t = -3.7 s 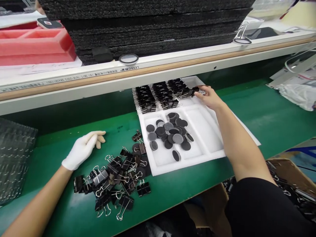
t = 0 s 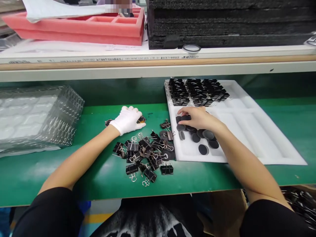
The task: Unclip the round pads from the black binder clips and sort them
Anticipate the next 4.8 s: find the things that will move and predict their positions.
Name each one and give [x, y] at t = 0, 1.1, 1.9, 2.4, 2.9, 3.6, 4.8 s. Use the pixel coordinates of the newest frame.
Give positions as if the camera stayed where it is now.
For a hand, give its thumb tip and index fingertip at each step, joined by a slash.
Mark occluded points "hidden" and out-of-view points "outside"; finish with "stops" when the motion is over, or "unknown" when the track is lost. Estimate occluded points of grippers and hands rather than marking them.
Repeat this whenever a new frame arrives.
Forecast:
round watch case: [141, 120] [146, 120] [142, 120] [148, 122] [148, 121] [148, 121] [147, 117]
dark round pad: [184, 118] [147, 118] [142, 119] [148, 121] [148, 121] [149, 121] [147, 117]
black binder clip: hidden [165, 127] [165, 127] [155, 121] [155, 121] [155, 120] [143, 120]
left hand: [144, 124]/[137, 118] [149, 124]/[142, 115] [143, 124]/[142, 117] [148, 126]/[145, 119] [150, 124]/[148, 116] [149, 126]/[149, 116] [146, 121]/[148, 113]
right hand: [180, 122]/[177, 116] [161, 120]/[159, 117] [150, 99]/[150, 97] [153, 98]/[155, 98] [152, 96]/[155, 98] [152, 97]/[156, 98] [160, 115]/[160, 114]

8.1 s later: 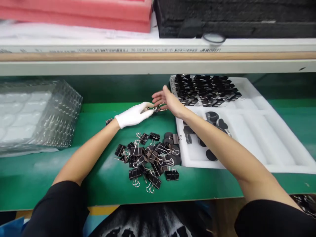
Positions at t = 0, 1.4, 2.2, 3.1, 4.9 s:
round watch case: [153, 109] [240, 95] [240, 97] hidden hidden
round watch case: [119, 119] [119, 119] [119, 119] [119, 119] [148, 121]
black binder clip: [159, 109] [245, 95] [248, 97] hidden hidden
left hand: [154, 111]/[153, 109] [152, 104]/[150, 106] [155, 108]/[152, 107] [119, 138]/[119, 125] [155, 127]/[150, 115]
right hand: [154, 87]/[151, 100] [240, 97]/[235, 93] [246, 98]/[238, 94] [248, 98]/[246, 94] unknown

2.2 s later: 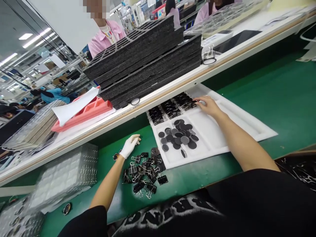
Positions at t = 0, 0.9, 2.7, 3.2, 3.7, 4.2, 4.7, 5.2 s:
round watch case: [124, 152] [124, 152] [143, 145] [144, 147] [142, 146] [140, 143] [142, 144] [140, 146]
left hand: [138, 138]/[139, 136] [120, 166]/[120, 157] [146, 149]/[142, 140] [148, 149]/[145, 144] [146, 149]/[144, 144] [143, 146]/[141, 139] [144, 147]/[142, 138] [144, 150]/[141, 141]

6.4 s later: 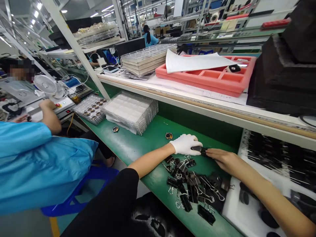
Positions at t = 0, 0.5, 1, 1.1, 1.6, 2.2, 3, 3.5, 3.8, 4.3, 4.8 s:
round watch case: [197, 149] [195, 147] [198, 146] [198, 146] [201, 149] [201, 147] [201, 144] [201, 145] [204, 147] [207, 148] [204, 145]
dark round pad: [197, 148] [195, 147] [198, 146] [198, 146] [201, 149] [201, 147] [202, 144] [202, 144] [204, 147] [207, 148] [204, 145]
black binder clip: [204, 151] [204, 149] [207, 150] [207, 150] [210, 152] [201, 142] [196, 141] [195, 141] [198, 143] stops
left hand: [201, 154]/[201, 147] [199, 154]/[200, 145] [200, 152]/[201, 142] [201, 152]/[201, 141] [203, 155]/[204, 144] [205, 144]/[201, 131] [199, 148]/[198, 139] [199, 148]/[199, 140] [202, 150]/[201, 141] [205, 151]/[205, 141] [203, 134]/[194, 144]
right hand: [216, 157]/[203, 155] [215, 152]/[208, 153] [209, 129]/[210, 131] [212, 130]/[211, 131] [217, 134]/[216, 132] [215, 154]/[209, 150] [221, 153]/[217, 155] [217, 130]/[221, 129] [223, 132]/[224, 131] [223, 131]/[224, 131] [207, 150]/[207, 145]

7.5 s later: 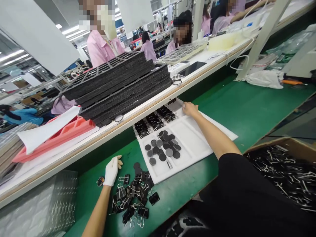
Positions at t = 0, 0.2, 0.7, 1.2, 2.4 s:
round watch case: [101, 181] [101, 181] [101, 181] [115, 169] [118, 167]
dark round pad: hidden hidden [136, 169] [138, 167] [129, 160]
left hand: [117, 157]/[121, 157] [110, 169]/[108, 165] [106, 182]/[100, 177] [121, 168]/[117, 161] [121, 166]/[118, 157]
right hand: [184, 106]/[184, 103] [184, 105]/[181, 101] [142, 157]/[135, 154] [142, 171]/[136, 167] [131, 163]/[127, 159]

